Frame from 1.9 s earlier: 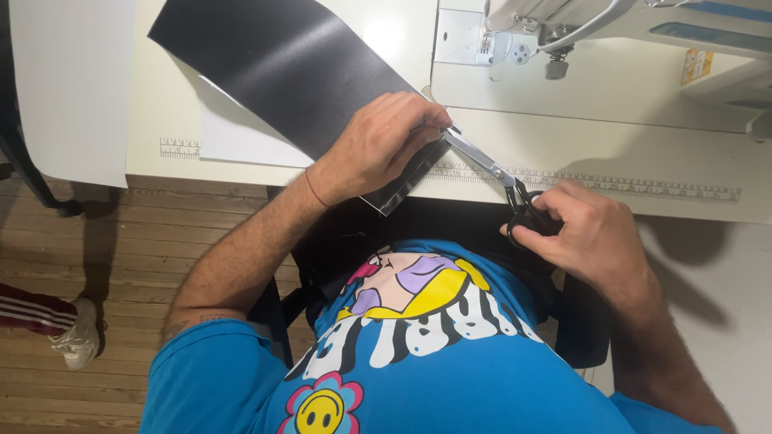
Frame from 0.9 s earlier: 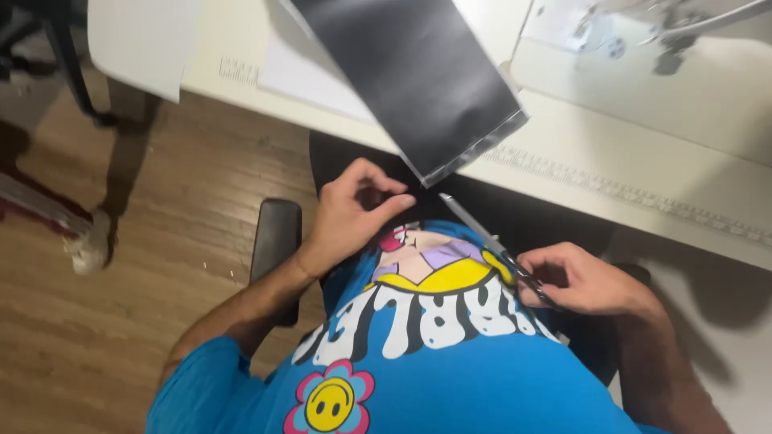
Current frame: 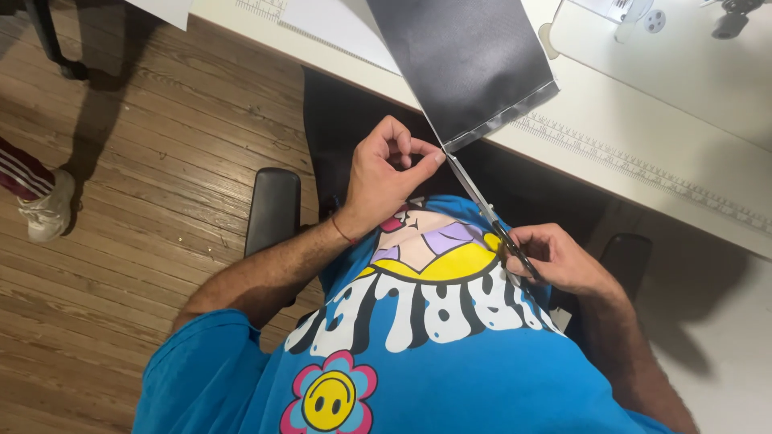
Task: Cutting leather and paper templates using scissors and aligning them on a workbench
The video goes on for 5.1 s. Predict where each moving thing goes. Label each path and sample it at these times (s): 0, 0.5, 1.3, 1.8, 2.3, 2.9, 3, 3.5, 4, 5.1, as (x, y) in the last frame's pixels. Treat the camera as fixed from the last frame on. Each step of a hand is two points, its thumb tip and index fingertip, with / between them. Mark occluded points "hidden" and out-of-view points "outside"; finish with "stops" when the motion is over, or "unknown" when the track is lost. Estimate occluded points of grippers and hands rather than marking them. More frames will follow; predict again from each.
black-handled scissors: (492, 218) (483, 214) (642, 191) (754, 175) (754, 175) (754, 175) (754, 175) (754, 175) (754, 175) (738, 177)
black and white leather strip with eyelets: (452, 36) (452, 36) (452, 36) outside (514, 196) (462, 205) (442, 227) outside (467, 28) (459, 33)
left hand: (441, 155)/(408, 154) (433, 159)/(403, 165) outside outside (596, 371)/(675, 421) outside unknown

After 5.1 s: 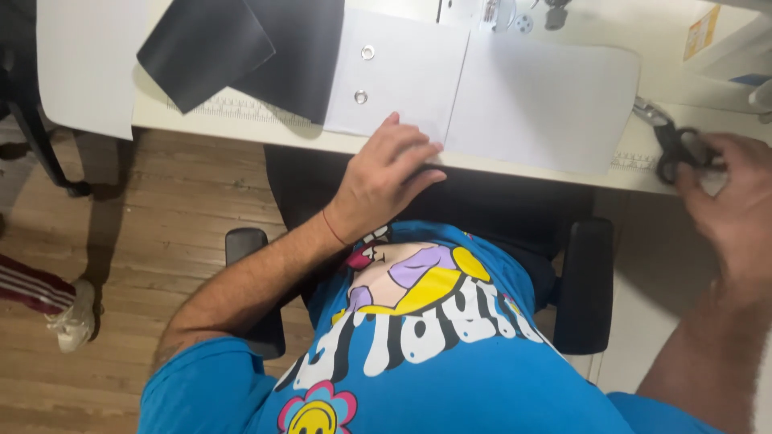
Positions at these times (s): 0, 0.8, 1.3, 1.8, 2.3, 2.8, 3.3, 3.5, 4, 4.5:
black-handled scissors: (663, 128) (734, 173) (537, 113) (510, 98) (511, 84) (526, 174) (522, 172) (522, 170) (511, 172) (522, 173)
left hand: (439, 170)/(434, 151) (438, 166)/(439, 151) (424, 149)/(428, 120) (404, 145)/(421, 142) (394, 160)/(413, 164) (395, 124)/(409, 129) (380, 137)/(403, 128) (380, 138)/(403, 131) (387, 130)/(408, 126) (405, 123)/(419, 99)
right hand: (684, 172)/(697, 142) (686, 221)/(726, 225) (516, 166)/(540, 152) (487, 148)/(515, 137) (489, 145)/(516, 131) (540, 214)/(576, 179) (542, 218)/(583, 185) (543, 220)/(582, 182) (532, 222)/(569, 185) (541, 222)/(584, 192)

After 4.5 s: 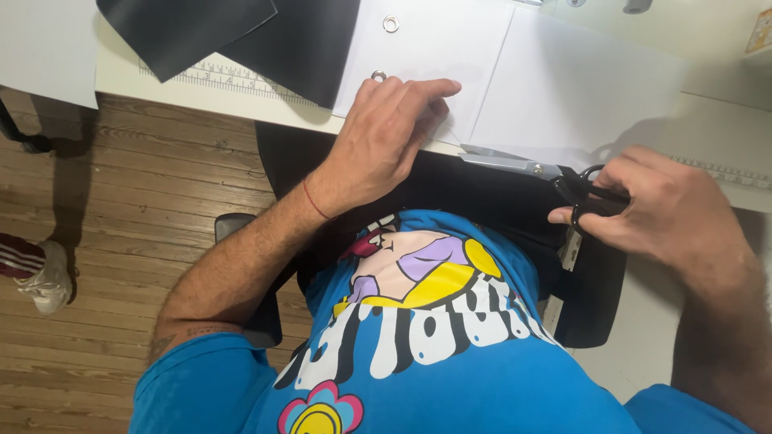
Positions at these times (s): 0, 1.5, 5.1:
black-handled scissors: (549, 172) (563, 108) hidden
left hand: (431, 114)/(452, 89) (462, 154)/(474, 134) (458, 185)/(473, 160)
right hand: (563, 226)/(612, 197) (528, 173)/(556, 152) unknown

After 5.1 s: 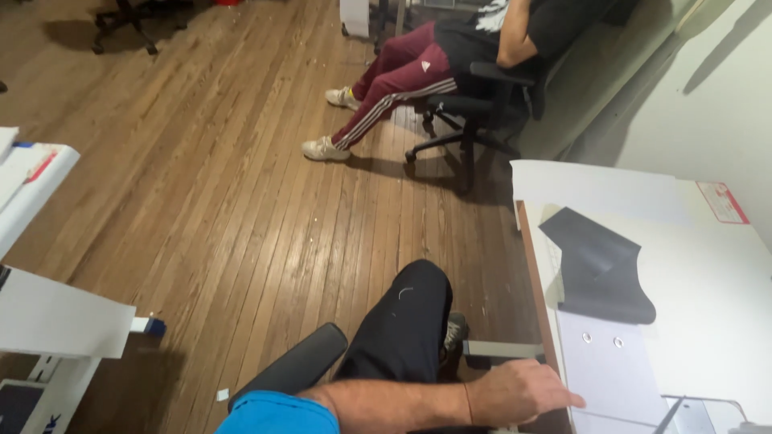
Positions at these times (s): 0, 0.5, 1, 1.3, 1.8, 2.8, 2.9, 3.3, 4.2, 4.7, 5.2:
black and white leather strip with eyelets: (603, 334) (603, 334) (603, 334) (603, 334) (603, 334) (603, 334) (603, 334) (603, 334) (603, 334) (603, 334) (605, 375)
left hand: (560, 398)/(585, 404) (547, 390)/(572, 394) (558, 401)/(567, 399) (552, 391)/(555, 387) (561, 397)/(560, 390) (558, 396)/(557, 388) (558, 396)/(557, 388) (497, 319)/(495, 300) outside/(603, 423) (587, 352)/(611, 353) (584, 315)/(603, 307)

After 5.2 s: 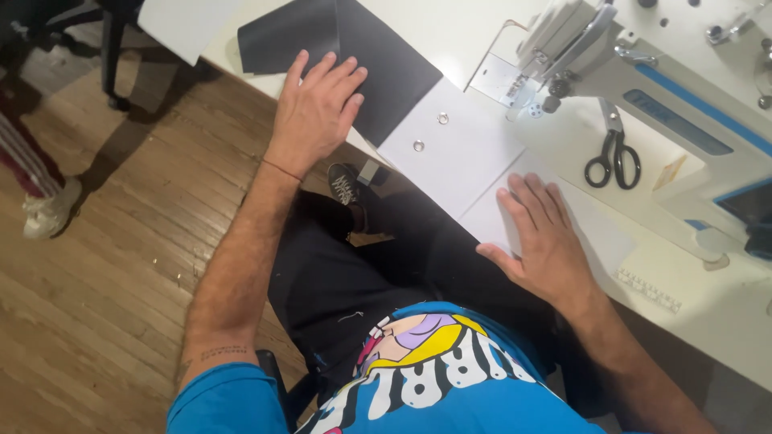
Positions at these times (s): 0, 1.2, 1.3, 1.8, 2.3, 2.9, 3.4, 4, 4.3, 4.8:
black and white leather strip with eyelets: (422, 125) (455, 149) (452, 145) (448, 144) (446, 165) (480, 144) (489, 135) (493, 133) (497, 126) (496, 124)
left hand: (361, 98)/(365, 70) (418, 191)/(452, 128) (420, 193)/(451, 130) (382, 202)/(443, 133) (429, 167)/(459, 139) (462, 155)/(493, 121) (479, 152)/(503, 106) (481, 157)/(504, 108) (486, 155)/(507, 101) (486, 154)/(510, 95)
right hand: (482, 250)/(500, 194) (559, 174)/(551, 139) (555, 159)/(554, 127) (545, 191)/(555, 170) (586, 224)/(603, 212) (454, 164)/(505, 122) (470, 165)/(515, 110) (473, 169)/(516, 108) (477, 162)/(520, 103) (477, 157)/(524, 98)

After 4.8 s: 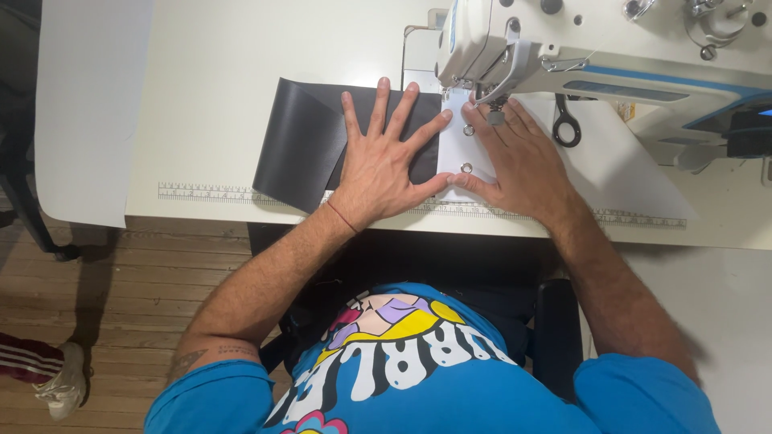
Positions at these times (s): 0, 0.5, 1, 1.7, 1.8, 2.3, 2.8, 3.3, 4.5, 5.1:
black and white leather strip with eyelets: (451, 145) (451, 145) (451, 147) (451, 143) (453, 143) (453, 136) (452, 136) (450, 128) (450, 109) (450, 96)
left hand: (456, 179)/(450, 110) (445, 182)/(421, 101) (447, 185)/(421, 105) (448, 182)/(422, 103) (449, 182)/(423, 101) (449, 180)/(422, 91) (448, 179)/(423, 92) (451, 171)/(421, 80) (449, 149)/(422, 58) (450, 137)/(423, 44)
right hand: (448, 183)/(465, 108) (452, 181)/(469, 108) (454, 181)/(469, 110) (456, 178)/(475, 107) (474, 163)/(507, 97) (605, 172)/(665, 147) (458, 159)/(485, 112) (459, 149)/(488, 102) (465, 124)/(483, 107) (466, 114)/(494, 86)

